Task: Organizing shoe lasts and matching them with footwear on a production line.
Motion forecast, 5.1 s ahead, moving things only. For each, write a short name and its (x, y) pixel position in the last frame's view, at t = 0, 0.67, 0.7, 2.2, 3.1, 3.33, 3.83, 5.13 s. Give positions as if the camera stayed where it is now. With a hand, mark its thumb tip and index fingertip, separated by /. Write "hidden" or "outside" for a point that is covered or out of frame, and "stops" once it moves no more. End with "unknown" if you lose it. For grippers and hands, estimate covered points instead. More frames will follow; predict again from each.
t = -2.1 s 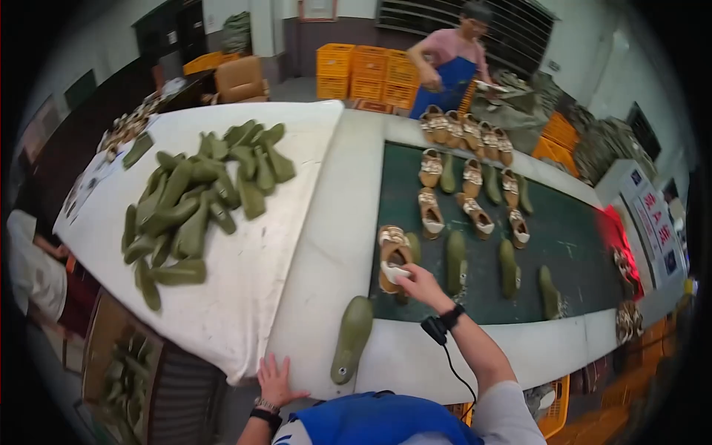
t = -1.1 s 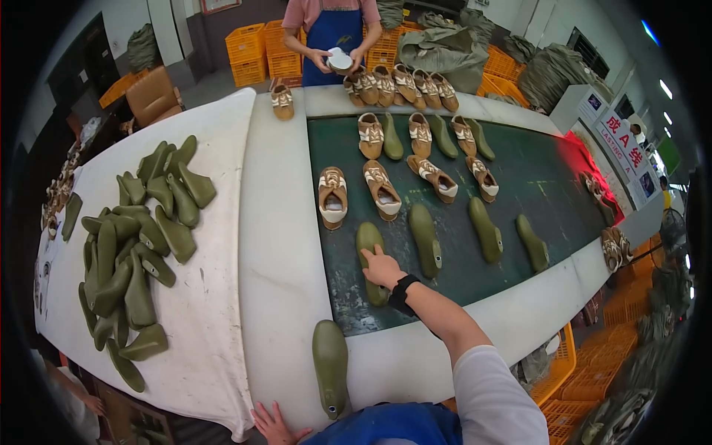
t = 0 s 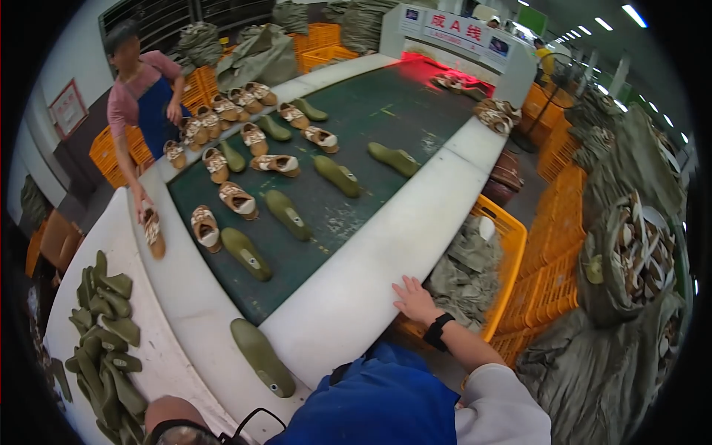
green shoe last: (246, 254) (246, 254) (246, 254) (232, 244) (227, 250) stops
brown and white sneaker: (152, 231) (152, 231) (152, 231) (203, 343) (206, 345) (207, 350) (207, 346) (264, 316)
left hand: outside (233, 423)/(211, 350) (232, 415)/(208, 340) (237, 376)/(211, 364) (232, 374)/(208, 363) (233, 379)/(209, 367) (229, 371)/(204, 359) (268, 355)/(239, 334)
right hand: (396, 305)/(395, 286) (377, 299)/(376, 281) (373, 297)/(371, 279) (247, 263)/(243, 242) (300, 222)/(304, 213) (296, 224)/(297, 216) (298, 328)/(285, 316) (296, 373)/(292, 366)

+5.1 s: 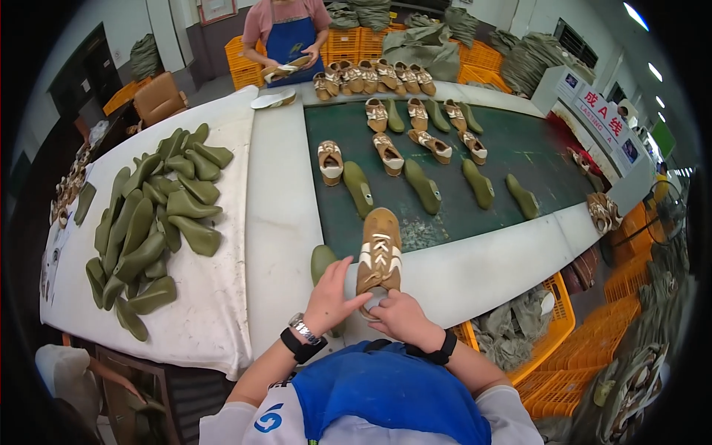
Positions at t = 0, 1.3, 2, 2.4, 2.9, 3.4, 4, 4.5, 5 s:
green shoe last: (323, 267) (317, 289) (310, 286) (314, 281) (310, 277) (333, 292) (440, 281) (326, 256) (299, 284)
brown and white sneaker: (379, 259) (432, 287) stops
green shoe last: (197, 235) (197, 235) (235, 273) (202, 205) (221, 192) stops
brown and white sneaker: hidden (243, 183) (243, 183) (243, 183) (290, 217) (260, 245) (317, 290) (373, 299) (360, 278)
brown and white sneaker: hidden (243, 99) (243, 99) (243, 99) (247, 217) (268, 207) (357, 283) (396, 279) (396, 279)
left hand: (365, 294)/(352, 261) (207, 268)/(199, 246) (231, 270)/(242, 273) (203, 200)/(206, 203) (284, 200)/(272, 195) (265, 227)/(257, 214) (343, 314)/(349, 314) (352, 327)/(361, 317) (216, 336)/(208, 327)
right hand: (374, 324)/(377, 316) (330, 321)/(329, 302) (326, 317)/(325, 299) (326, 322)/(324, 303) (320, 322)/(320, 304) (350, 296)/(347, 279) (450, 287)/(450, 270) (340, 258)/(335, 240) (322, 305)/(311, 290)

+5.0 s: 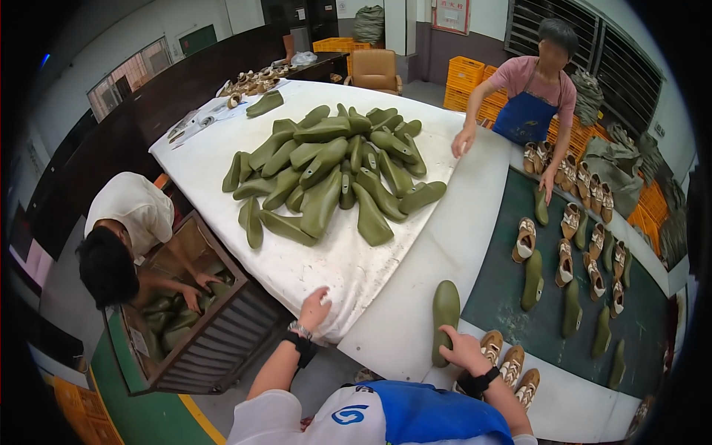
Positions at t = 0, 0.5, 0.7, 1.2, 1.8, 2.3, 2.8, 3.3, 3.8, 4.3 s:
green shoe last: (445, 322) (443, 321) (444, 321) (442, 319) (438, 311) stops
green shoe last: (347, 187) (332, 208) (338, 228) (376, 216) (431, 184) (455, 187) stops
green shoe last: hidden hidden hidden hidden (329, 197) (334, 185) (389, 193) (451, 208) stops
green shoe last: hidden hidden hidden hidden hidden (403, 182) (403, 182) (416, 180) (389, 228) (413, 307)
left hand: (329, 302)/(327, 290) (340, 239)/(317, 215) (338, 257)/(321, 232) (388, 237)/(360, 225) (456, 197)/(426, 199) (340, 207)/(332, 184) (392, 213)/(377, 197) (437, 193)/(423, 197) (362, 248)/(367, 245) (405, 335)/(404, 301)
right hand: (442, 348)/(443, 330) (440, 350)/(441, 333) (440, 350)/(443, 333) (435, 351)/(437, 334) (427, 346)/(430, 329) (429, 343)/(432, 325) (433, 341)/(435, 324) (427, 342)/(430, 324) (426, 335)/(428, 317) (418, 334)/(425, 315)

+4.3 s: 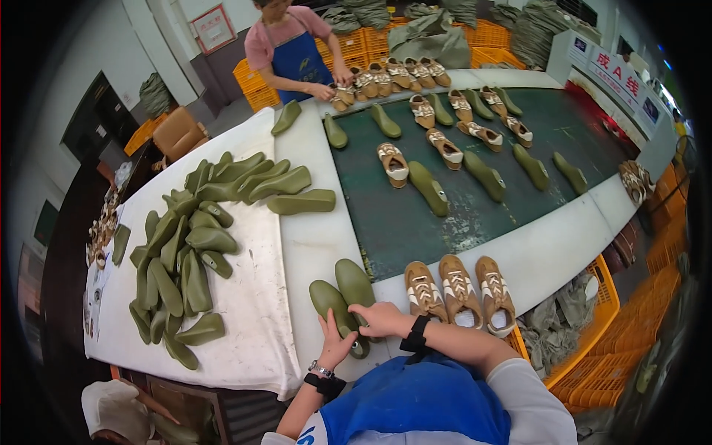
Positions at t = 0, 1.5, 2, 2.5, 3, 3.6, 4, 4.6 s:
green shoe last: (357, 294) (395, 219) stops
brown and white sneaker: (424, 293) (423, 301) (419, 303) (414, 292) (422, 296) (430, 303) (429, 302) (459, 279)
green shoe last: (335, 314) (342, 308) (357, 297) (364, 296) stops
left hand: (357, 336)/(330, 311) (366, 327)/(363, 318) (377, 322)/(379, 310) (402, 303)/(393, 272) (402, 318)/(409, 287) (408, 300)/(407, 283) (410, 301)/(411, 286) (436, 291)/(440, 278)
right hand: (363, 328)/(353, 308) (432, 310)/(431, 305) (426, 338)/(426, 330) (402, 343)/(407, 335) (403, 349)/(412, 343) (414, 306)/(416, 296) (416, 301)/(419, 291) (460, 298)/(470, 283)

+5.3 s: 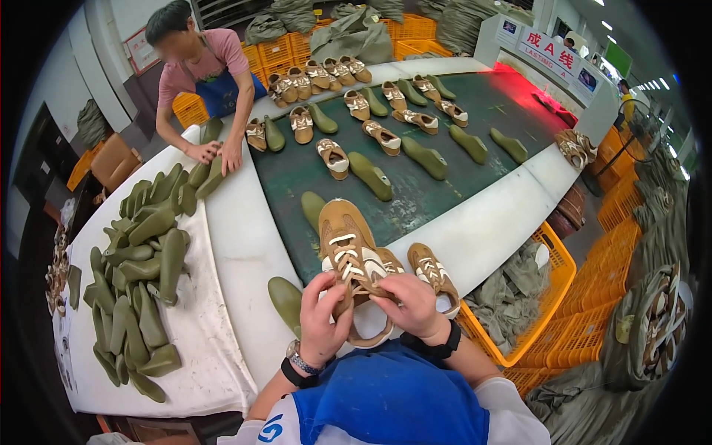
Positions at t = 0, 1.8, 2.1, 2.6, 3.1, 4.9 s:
brown and white sneaker: (354, 267) (293, 243) (278, 195) (274, 185) stops
green shoe last: hidden (221, 294) (221, 294) (230, 290) (275, 322) (258, 308)
green shoe last: (172, 265) (172, 265) (172, 265) (172, 265) (172, 265) (192, 284)
left hand: (346, 302)/(347, 294) (312, 326)/(297, 306) (320, 345)/(305, 325) (235, 317)/(215, 296) (304, 352)/(269, 329) (242, 281)/(238, 274)
right hand: (373, 298)/(380, 286) (309, 261)/(306, 251) (289, 215)/(285, 203) (294, 331)/(279, 315) (291, 337)/(286, 317) (299, 336)/(297, 313)

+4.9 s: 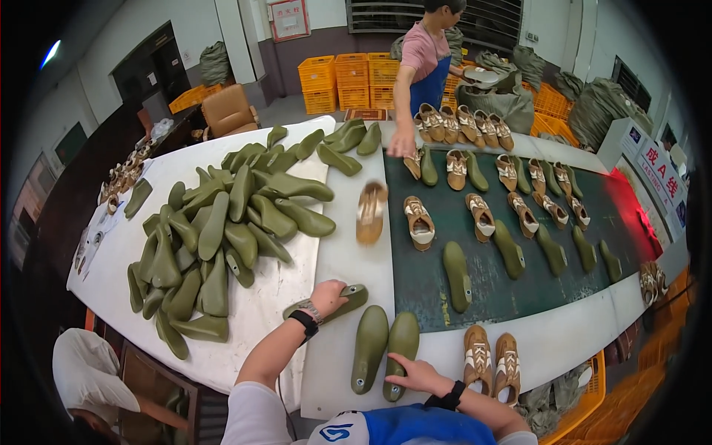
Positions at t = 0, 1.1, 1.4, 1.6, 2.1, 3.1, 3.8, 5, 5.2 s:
green shoe last: (268, 244) (301, 232) (326, 332) (320, 352) (305, 366) (339, 354) (332, 347) stops
brown and white sneaker: (370, 212) (370, 212) (370, 212) (370, 212) (370, 212) (455, 299) (465, 328) (455, 367) (451, 386)
left hand: (347, 300)/(346, 291) (319, 260)/(325, 252) (304, 377)/(320, 373) (321, 370)/(321, 352) (326, 368)/(340, 354) (349, 337)/(349, 336) (426, 375)/(424, 365) (418, 362)/(425, 352) (424, 379)/(427, 369)
right hand: (388, 380)/(391, 356) (380, 379)/(381, 356) (375, 373)/(378, 350) (375, 368)/(379, 350) (402, 290)/(398, 279) (498, 295)/(480, 298) (471, 360)/(488, 325) (435, 365)/(432, 358) (440, 359)/(433, 357)

